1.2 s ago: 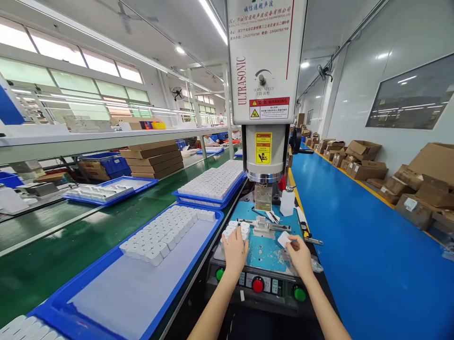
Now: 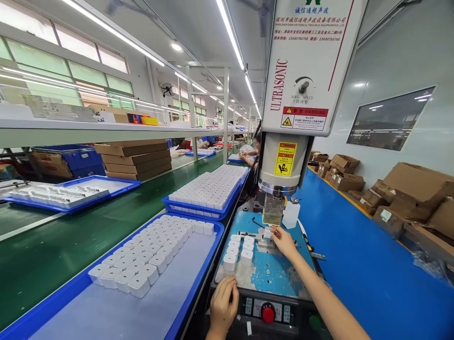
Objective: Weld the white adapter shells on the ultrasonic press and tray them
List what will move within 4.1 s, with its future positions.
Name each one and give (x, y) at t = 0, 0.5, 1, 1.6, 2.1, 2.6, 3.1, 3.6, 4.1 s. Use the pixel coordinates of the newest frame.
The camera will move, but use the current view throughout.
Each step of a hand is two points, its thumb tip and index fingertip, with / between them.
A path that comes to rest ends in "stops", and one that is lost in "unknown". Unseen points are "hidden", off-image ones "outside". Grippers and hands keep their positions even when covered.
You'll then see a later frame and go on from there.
white adapter shell: (267, 232) (287, 239) (305, 310) (312, 313) (311, 309) (310, 311) (310, 310) (309, 307) (307, 316)
left hand: (233, 288)/(239, 283) (236, 283)/(241, 283) (298, 299)/(292, 313) (301, 299)/(297, 307) (301, 316)/(306, 302) (305, 318)/(302, 311) (301, 312)/(301, 304) (299, 312)/(299, 322) (300, 312)/(295, 314)
right hand: (272, 235)/(272, 235) (294, 241)/(292, 239) (316, 308)/(310, 299) (323, 312)/(319, 307) (321, 325)/(316, 317) (320, 330)/(314, 322) (319, 327)/(313, 321) (320, 323)/(312, 313) (319, 324)/(312, 319)

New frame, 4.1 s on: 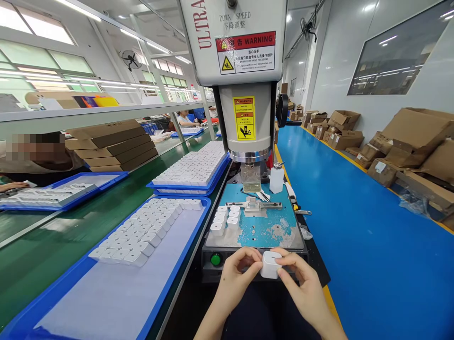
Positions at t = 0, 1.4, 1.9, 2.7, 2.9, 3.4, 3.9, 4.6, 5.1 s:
white adapter shell: (270, 264) (244, 255) (233, 249) (259, 201) (255, 201) (251, 203) stops
left hand: (263, 263)/(260, 265) (237, 261)/(240, 247) (226, 252)/(229, 241) (230, 256)/(234, 244) (229, 256)/(233, 243) (228, 257)/(233, 244) (226, 253)/(233, 244) (224, 249)/(232, 245) (232, 250)/(237, 245)
right hand: (280, 269)/(276, 266) (248, 259)/(253, 254) (234, 254)/(236, 244) (261, 202)/(259, 198) (258, 203)/(255, 199) (255, 203)/(251, 201) (257, 208)/(254, 202) (273, 253)/(269, 248) (296, 313)/(293, 306)

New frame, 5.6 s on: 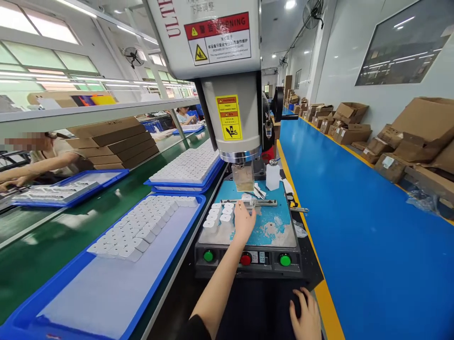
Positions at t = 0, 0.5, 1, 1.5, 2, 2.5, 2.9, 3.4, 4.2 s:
white adapter shell: (247, 199) (245, 195) (261, 236) (245, 247) hidden hidden hidden hidden hidden
row of white adapter shells: (212, 217) (212, 217) (212, 217) (212, 217) (212, 217) (213, 220) (214, 221) (216, 221) outside
row of white adapter shells: (226, 214) (226, 214) (226, 214) (226, 214) (227, 218) (227, 218) (229, 217) (230, 220) outside
left hand: (252, 208)/(245, 200) (250, 194)/(243, 194) (266, 240)/(256, 231) (250, 252)/(241, 242) (205, 220)/(208, 198) (205, 240)/(222, 205) (207, 239)/(224, 203) (211, 239)/(227, 205) outside
right hand: (292, 301)/(294, 292) (292, 298)/(293, 291) (293, 299)/(293, 291) (264, 274)/(262, 257) (227, 232)/(227, 224) (225, 237)/(228, 207) (224, 234)/(224, 203) (224, 231)/(223, 204) outside

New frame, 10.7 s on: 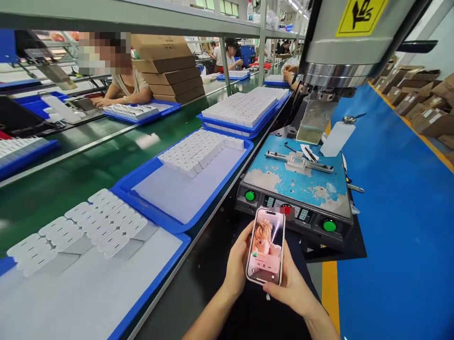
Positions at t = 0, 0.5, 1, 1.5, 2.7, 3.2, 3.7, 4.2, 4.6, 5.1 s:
left hand: (245, 243)/(254, 224) (259, 231)/(263, 222) (258, 219)/(262, 226) (257, 221)/(263, 229) (266, 228)/(263, 232) (259, 235)/(268, 228) (261, 260)/(266, 230) (262, 265)/(266, 228) (264, 264)/(266, 230) (267, 257)/(266, 230)
right hand: (267, 280)/(274, 232) (277, 266)/(279, 230) (271, 266)/(274, 232) (273, 266)/(273, 236) (268, 275)/(271, 240) (278, 263)/(275, 234) (278, 253)/(274, 233) (270, 260)/(273, 234) (276, 258)/(273, 234) (274, 260)/(274, 235)

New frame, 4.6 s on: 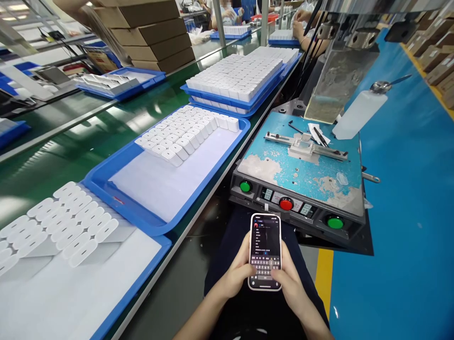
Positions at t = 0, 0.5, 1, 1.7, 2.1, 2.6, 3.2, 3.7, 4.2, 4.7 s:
smartphone in white case: (265, 251) (264, 253) (262, 255) (261, 256) (259, 257) (259, 255) (260, 252) (260, 253) (258, 262) (258, 272)
left hand: (256, 271)/(261, 230) (260, 264)/(262, 230) (250, 232)/(260, 229) (250, 230)/(261, 230) (252, 230)/(260, 233) (248, 232)/(256, 239) (253, 253)/(260, 235) (252, 254)/(253, 222) (249, 270)/(246, 229) (254, 302)/(248, 236)
right hand: (271, 265)/(270, 234) (269, 268)/(270, 235) (266, 273)/(269, 239) (272, 280)/(267, 240) (270, 279)/(266, 241) (268, 275)/(265, 238) (268, 267)/(266, 237) (268, 270)/(265, 237) (268, 281)/(265, 243) (272, 283)/(267, 249)

